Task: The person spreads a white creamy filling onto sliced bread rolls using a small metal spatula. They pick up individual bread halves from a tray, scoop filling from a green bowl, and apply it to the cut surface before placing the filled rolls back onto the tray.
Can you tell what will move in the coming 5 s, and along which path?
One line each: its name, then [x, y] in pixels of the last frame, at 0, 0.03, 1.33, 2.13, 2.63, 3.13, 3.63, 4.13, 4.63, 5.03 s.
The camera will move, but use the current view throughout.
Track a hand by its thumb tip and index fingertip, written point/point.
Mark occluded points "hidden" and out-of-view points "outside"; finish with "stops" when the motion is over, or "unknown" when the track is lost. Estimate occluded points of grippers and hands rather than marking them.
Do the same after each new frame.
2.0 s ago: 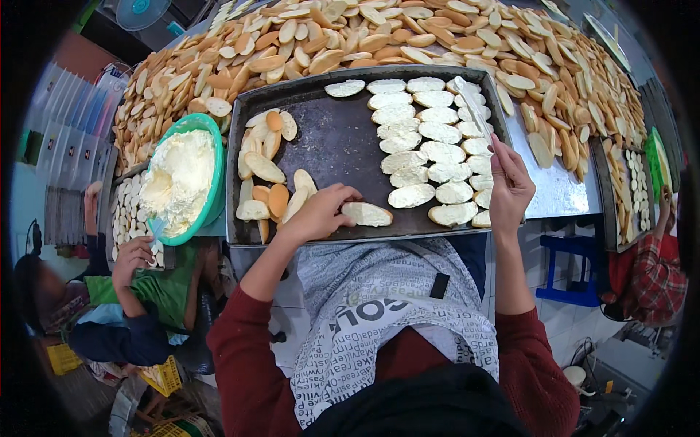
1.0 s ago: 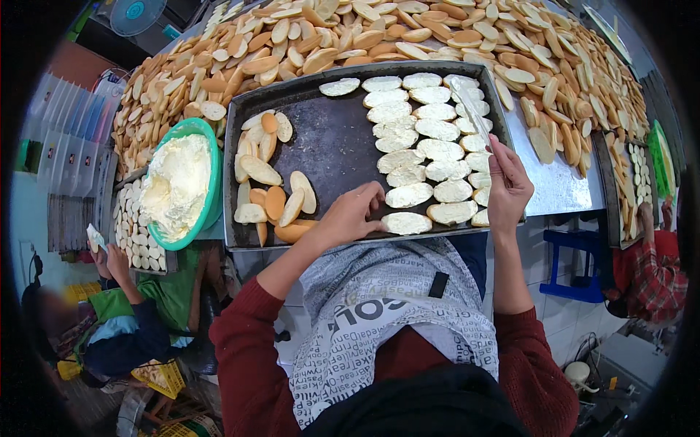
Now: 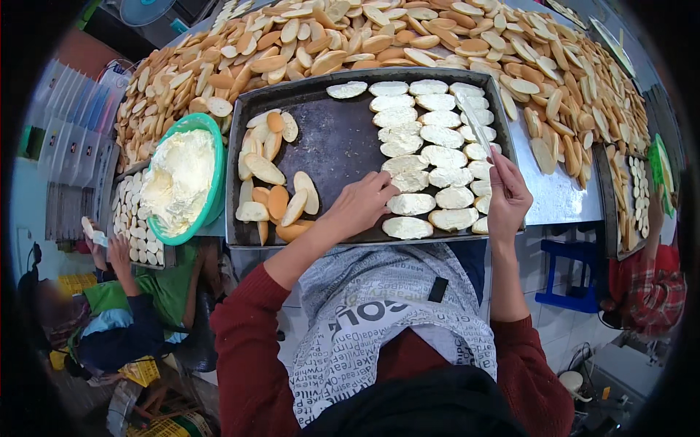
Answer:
small metal spatula: [474, 123] [472, 123] [227, 129] [208, 152] [213, 160] [232, 176] [240, 183] [227, 144] [427, 59] [507, 105]
oval bread half: hidden hidden [248, 192] [211, 224] [181, 204] [176, 203] [174, 203] [214, 192] [308, 126] [349, 107]
left hand: [387, 212]/[396, 192] [387, 212]/[396, 192] [254, 173]/[254, 174] [220, 218]/[233, 199] [193, 202]/[206, 182] [187, 201]/[200, 178] [186, 199]/[184, 184] [222, 187]/[221, 165] [308, 127]/[301, 118] [350, 118]/[336, 103]
right hand: [493, 167]/[495, 148] [493, 167]/[495, 148] [259, 129]/[249, 121] [226, 140]/[222, 141] [254, 168]/[234, 157] [286, 170]/[249, 169] [309, 175]/[260, 175] [289, 150]/[246, 141] [462, 108]/[456, 82] [518, 146]/[520, 126]

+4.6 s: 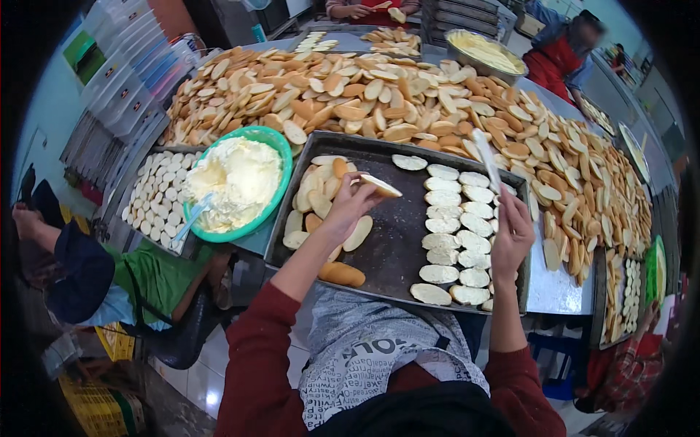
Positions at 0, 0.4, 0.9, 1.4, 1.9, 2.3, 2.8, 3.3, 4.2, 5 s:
small metal spatula: [488, 162] [534, 208] [523, 207] [479, 191] [442, 185] [328, 152] [261, 166] [276, 171] [292, 208] [323, 213]
oval bread half: [380, 186] [406, 177] stops
oval bread half: hidden [350, 177] [350, 177] [350, 177] [351, 160] [322, 209] [285, 239] [254, 234] [272, 219] [270, 204]
left hand: [372, 185]/[366, 174] [399, 186]/[392, 169] [346, 166]/[333, 153] [343, 165]/[338, 159] [357, 161]/[356, 160] [308, 197]/[332, 195] [274, 239]/[296, 228] [245, 236]/[262, 220] [260, 216]/[275, 200] [264, 203]/[272, 190]
right hand: [502, 206]/[504, 186] [534, 243]/[540, 227] [526, 241]/[531, 226] [492, 231]/[494, 212] [460, 224]/[458, 208] [356, 173]/[351, 159] [279, 167]/[266, 163] [301, 170]/[293, 167] [332, 225]/[310, 210] [383, 228]/[351, 214]

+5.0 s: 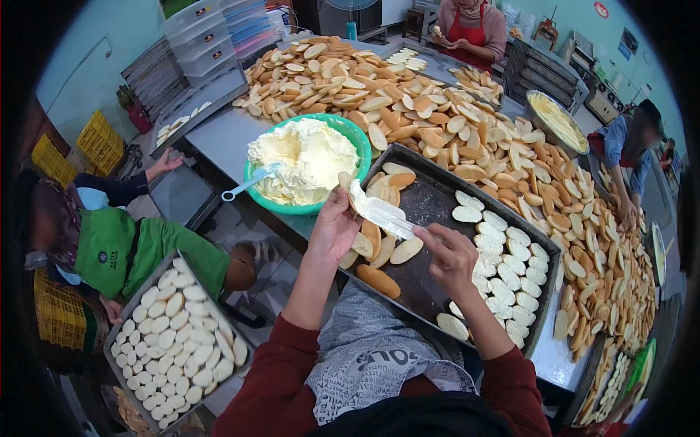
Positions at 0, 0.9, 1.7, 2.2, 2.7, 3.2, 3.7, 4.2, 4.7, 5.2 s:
small metal spatula: [392, 220] [423, 203] [534, 270] [532, 270] [512, 250] [439, 219] [426, 217] [428, 230] [429, 251] [428, 213]
oval bread half: [352, 193] [381, 207] [456, 229] [465, 225] stops
long bread half: [388, 218] [388, 218] [388, 218] [388, 218] [386, 222] [387, 208] [414, 224] [401, 209] [395, 207] [414, 231]
left hand: [340, 190]/[348, 181] [367, 202]/[377, 195] [445, 235]/[446, 221] [449, 224]/[450, 204] [377, 216]/[387, 206] [381, 198]/[391, 200] [400, 210]/[415, 205] [385, 205]/[397, 198] [381, 209]/[383, 206] [400, 219]/[402, 208]
right hand: [438, 253]/[420, 229] [455, 248]/[447, 219] [529, 306]/[538, 293] [528, 307]/[535, 295] [512, 291]/[518, 276] [453, 253]/[448, 242] [442, 255]/[442, 235] [458, 268]/[450, 246] [466, 291]/[453, 266] [457, 260]/[448, 232]

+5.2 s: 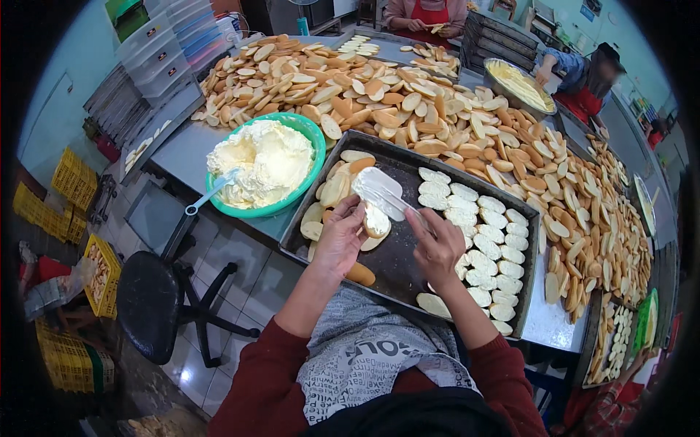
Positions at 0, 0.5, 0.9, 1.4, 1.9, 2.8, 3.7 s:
small metal spatula: [387, 194] [408, 178] [432, 188] [463, 245] [498, 255] [472, 229] [289, 164]
long bread half: [374, 215] [386, 207] [393, 206] [412, 213] [413, 228] [426, 214] [426, 214]
left hand: [359, 206]/[361, 194] [372, 207]/[375, 195] [382, 204]/[384, 192] [409, 209]/[411, 202] [392, 227]/[397, 210] [377, 239]/[369, 218] [302, 226]/[315, 217]
right hand: [426, 238]/[409, 211] [440, 225]/[429, 194] [457, 237]/[450, 209] [483, 286]/[482, 262] [506, 290]/[511, 274] [488, 268]/[489, 249] [307, 165]/[309, 165]

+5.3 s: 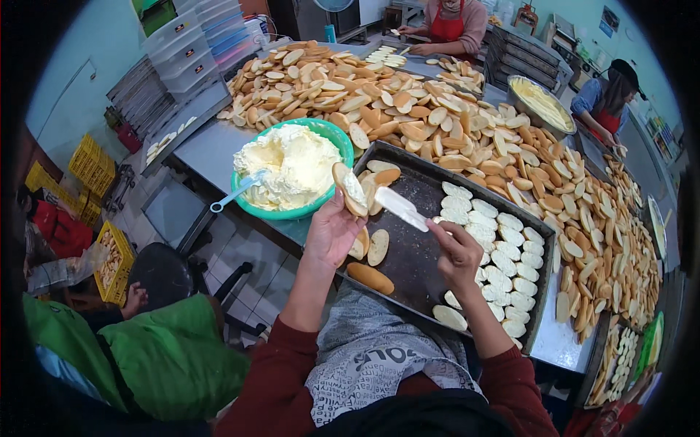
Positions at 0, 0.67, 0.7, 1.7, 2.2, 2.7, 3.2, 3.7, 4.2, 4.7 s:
small metal spatula: [405, 211] [403, 203] [403, 199] [532, 260] [517, 250] [408, 164] [324, 159] [333, 165] [357, 179] [367, 205]
oval bread half: [350, 190] [393, 221] [395, 221] [450, 241] stops
oval bread half: hidden hidden hidden hidden hidden [391, 193] [353, 219] [325, 219] [318, 204] [350, 205]
left hand: [336, 190]/[349, 181] [369, 210]/[376, 194] [371, 211]/[378, 196] [429, 247]/[431, 226] [370, 204]/[371, 181] [389, 198]/[384, 184] [350, 223]/[357, 210] [319, 217]/[329, 208] [306, 207]/[323, 199] [334, 203]/[353, 194]
right hand: [445, 248]/[430, 222] [439, 248]/[428, 223] [437, 244]/[426, 217] [530, 296]/[536, 282] [517, 287]/[524, 271] [438, 198]/[431, 178] [343, 159]/[343, 159] [351, 167]/[346, 165] [381, 199]/[375, 188] [400, 235]/[387, 215]

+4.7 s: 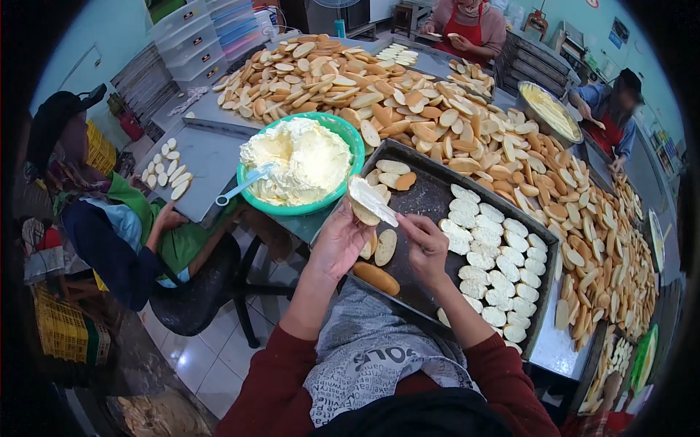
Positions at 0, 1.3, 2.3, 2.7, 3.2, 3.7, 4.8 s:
small metal spatula: [377, 204] [432, 185] [515, 250] [500, 243] [440, 231] [407, 215] [414, 242]
oval bread half: [363, 204] [408, 222] [453, 256] [450, 256] [450, 256] hidden hidden
pale oval bread half: [385, 247] [385, 247] [385, 247] [394, 234] [387, 227] [389, 226] [378, 213]
left hand: [345, 201]/[364, 193] [390, 219]/[397, 204] [437, 250]/[439, 226] [388, 241]/[387, 225] [372, 210]/[391, 213] [368, 215]/[384, 205] [364, 206]/[368, 186]
right hand: [409, 237]/[398, 216] [461, 230]/[455, 203] [514, 286]/[522, 271] [502, 281]/[508, 266] [450, 270]/[449, 255] [424, 251]/[424, 233] [456, 283]/[443, 259]

